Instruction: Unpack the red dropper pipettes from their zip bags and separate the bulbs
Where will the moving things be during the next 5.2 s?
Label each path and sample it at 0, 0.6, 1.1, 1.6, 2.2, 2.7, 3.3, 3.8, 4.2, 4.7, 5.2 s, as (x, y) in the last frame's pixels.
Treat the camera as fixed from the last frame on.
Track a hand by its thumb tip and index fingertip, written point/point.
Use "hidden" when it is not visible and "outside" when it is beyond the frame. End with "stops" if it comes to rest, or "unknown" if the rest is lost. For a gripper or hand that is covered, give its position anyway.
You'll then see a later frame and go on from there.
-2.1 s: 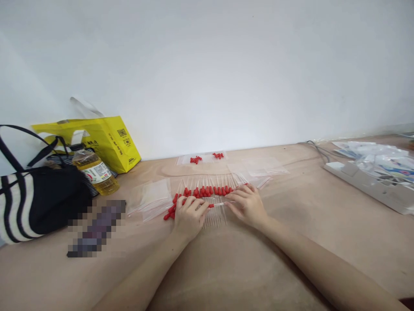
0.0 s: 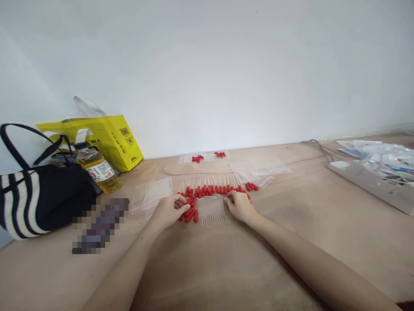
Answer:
red dropper bulb: (254, 187) (253, 186) (253, 184) (214, 202) (214, 208) (194, 196) (180, 194) (198, 200) (214, 207) (245, 202) (247, 204)
clear pipette tube: (245, 178) (244, 178) (245, 177) (209, 186) (219, 206) (227, 195) (228, 209) (226, 209) (228, 210) stops
left hand: (190, 206)/(187, 207) (191, 201)/(190, 205) (193, 199)/(193, 202) (217, 202)/(222, 203) (214, 207)/(216, 203) (196, 201)/(201, 200) (183, 197)/(182, 194) (195, 203)/(199, 199) (211, 211)/(216, 207) (199, 205)/(201, 206) (199, 206)/(201, 207)
right hand: (228, 199)/(226, 200) (255, 183)/(257, 183) (254, 183)/(255, 189) (218, 202)/(217, 210) (224, 206)/(217, 204) (235, 197)/(229, 198) (228, 202)/(229, 207) (224, 198)/(226, 203) (216, 208)/(212, 206) (247, 202)/(250, 204) (251, 187)/(253, 190)

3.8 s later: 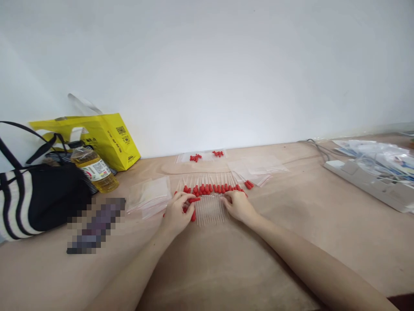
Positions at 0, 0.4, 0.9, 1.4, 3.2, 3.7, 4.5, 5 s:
red dropper bulb: (195, 200) (212, 206) (242, 201) (238, 201) stops
red dropper bulb: (250, 184) (250, 184) (250, 184) (249, 184) (228, 189) (212, 197) (210, 209) (208, 210)
clear pipette tube: hidden hidden hidden (241, 176) (220, 181) (220, 186) (216, 208) (215, 210)
left hand: (192, 202)/(196, 199) (209, 210)/(213, 206) (196, 204)/(198, 206) (196, 206)/(198, 207) (227, 194)/(229, 195) (213, 200)/(212, 199) (205, 209)/(214, 206) (197, 210)/(207, 209)
right hand: (222, 198)/(223, 203) (213, 207)/(209, 205) (244, 202)/(247, 203) (249, 186)/(250, 189) (231, 191)/(231, 194) (223, 198)/(224, 200) (221, 209)/(215, 209) (227, 208)/(221, 208)

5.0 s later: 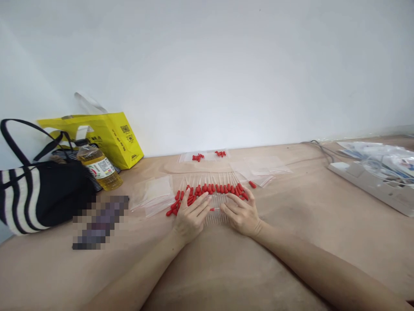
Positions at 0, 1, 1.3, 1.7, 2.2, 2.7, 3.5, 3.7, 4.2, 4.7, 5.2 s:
red dropper bulb: (243, 201) (243, 201) (243, 201) (243, 201) (243, 197) (243, 195) (251, 191) stops
red dropper bulb: (212, 209) (179, 200) hidden hidden hidden hidden hidden hidden hidden hidden hidden
clear pipette tube: (218, 209) (229, 207) (231, 211) (231, 211) hidden hidden hidden hidden hidden hidden hidden
red dropper bulb: (252, 185) (252, 185) (252, 184) (251, 183) (219, 198) (199, 200) (214, 203) (216, 205) (217, 207) (199, 196) (174, 196)
clear pipette tube: (243, 177) (243, 177) (243, 177) (244, 176) (213, 185) (207, 190) (219, 202) (221, 204) (222, 207) (228, 193) (231, 208)
left hand: (200, 209)/(210, 208) (183, 202)/(184, 201) (188, 205)/(188, 203) (189, 200)/(190, 201) (220, 194)/(224, 199) (203, 202)/(204, 199) (211, 205)/(216, 201) (214, 206)/(217, 203) (210, 206)/(216, 207) (196, 197)/(199, 195) (176, 199)/(173, 197)
right hand: (230, 208)/(223, 208) (227, 201)/(227, 202) (242, 185)/(242, 185) (254, 183)/(255, 185) (221, 202)/(219, 202) (239, 194)/(241, 196) (222, 208)/(216, 200) (224, 207)/(216, 204) (227, 207)/(220, 209) (237, 194)/(233, 193) (237, 201)/(231, 201)

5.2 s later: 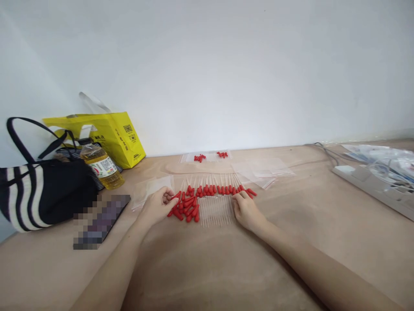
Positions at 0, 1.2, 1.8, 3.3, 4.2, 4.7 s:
red dropper bulb: (243, 189) (246, 192) (237, 195) (215, 208) (172, 193) hidden
clear pipette tube: hidden (239, 181) (225, 196) (221, 209) (234, 209) (234, 210)
left hand: (177, 199)/(174, 197) (198, 204)/(197, 207) (213, 204)/(216, 199) (213, 208)/(218, 209) (173, 196)/(173, 192) (182, 214)/(184, 213)
right hand: (238, 202)/(232, 202) (250, 193)/(252, 198) (235, 190)/(238, 200) (224, 207)/(221, 208) (241, 206)/(235, 202) (236, 205)/(231, 207)

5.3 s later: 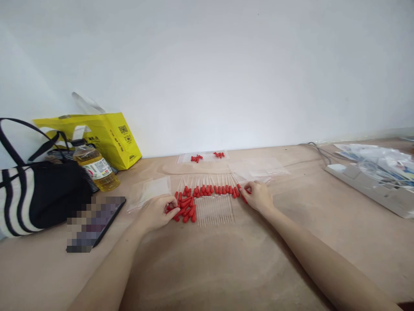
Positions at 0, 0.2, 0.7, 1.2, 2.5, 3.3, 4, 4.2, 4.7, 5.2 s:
red dropper bulb: (239, 187) (242, 188) (219, 194) (207, 203) (192, 195) (169, 217) hidden hidden hidden hidden
clear pipette tube: (234, 179) (235, 179) (210, 184) (217, 200) (232, 192) (231, 206) (235, 208) (235, 208) hidden hidden
red dropper bulb: hidden hidden hidden hidden hidden hidden (236, 191) (237, 191) (213, 202) (212, 205)
clear pipette tube: hidden hidden hidden hidden hidden hidden (232, 181) (232, 180) (214, 188) (217, 203)
left hand: (178, 208)/(176, 211) (175, 205)/(175, 208) (211, 202)/(214, 202) (208, 204)/(208, 204) (191, 196)/(194, 195) (168, 226)/(168, 220) (180, 208)/(172, 212) (197, 212)/(192, 216) (215, 205)/(216, 207) (209, 205)/(213, 206)
right hand: (242, 188)/(245, 191) (240, 187)/(241, 188) (223, 196)/(221, 197) (221, 206)/(215, 199) (236, 193)/(233, 192) (229, 200)/(232, 198) (239, 192)/(239, 195) (242, 190)/(241, 194) (215, 212)/(216, 213) (220, 206)/(216, 201)

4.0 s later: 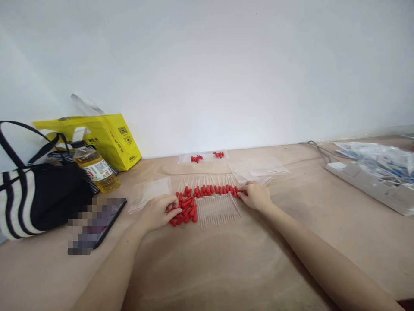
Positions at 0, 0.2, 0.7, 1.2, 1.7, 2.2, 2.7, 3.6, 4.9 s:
red dropper bulb: (237, 191) (237, 190) (214, 202) (213, 205) (215, 208) (214, 207) (186, 191) (178, 201) hidden
clear pipette tube: (232, 181) (232, 180) (215, 188) (218, 203) (220, 208) (219, 207) (236, 191) (233, 209) hidden
dropper pipette with red bulb: hidden hidden hidden hidden hidden hidden hidden (234, 189) (217, 197)
left hand: (180, 209)/(173, 212) (197, 212)/(193, 216) (215, 205)/(216, 207) (210, 205)/(213, 206) (208, 208)/(215, 207) (212, 207)/(215, 206) (179, 196)/(182, 193) (182, 203)/(182, 201) (210, 207)/(213, 207)
right hand: (240, 192)/(239, 194) (242, 190)/(242, 193) (216, 212)/(217, 213) (221, 206)/(217, 201) (223, 207)/(218, 207) (221, 207)/(220, 208) (240, 191)/(236, 193) (236, 204)/(231, 202) (224, 200)/(224, 206)

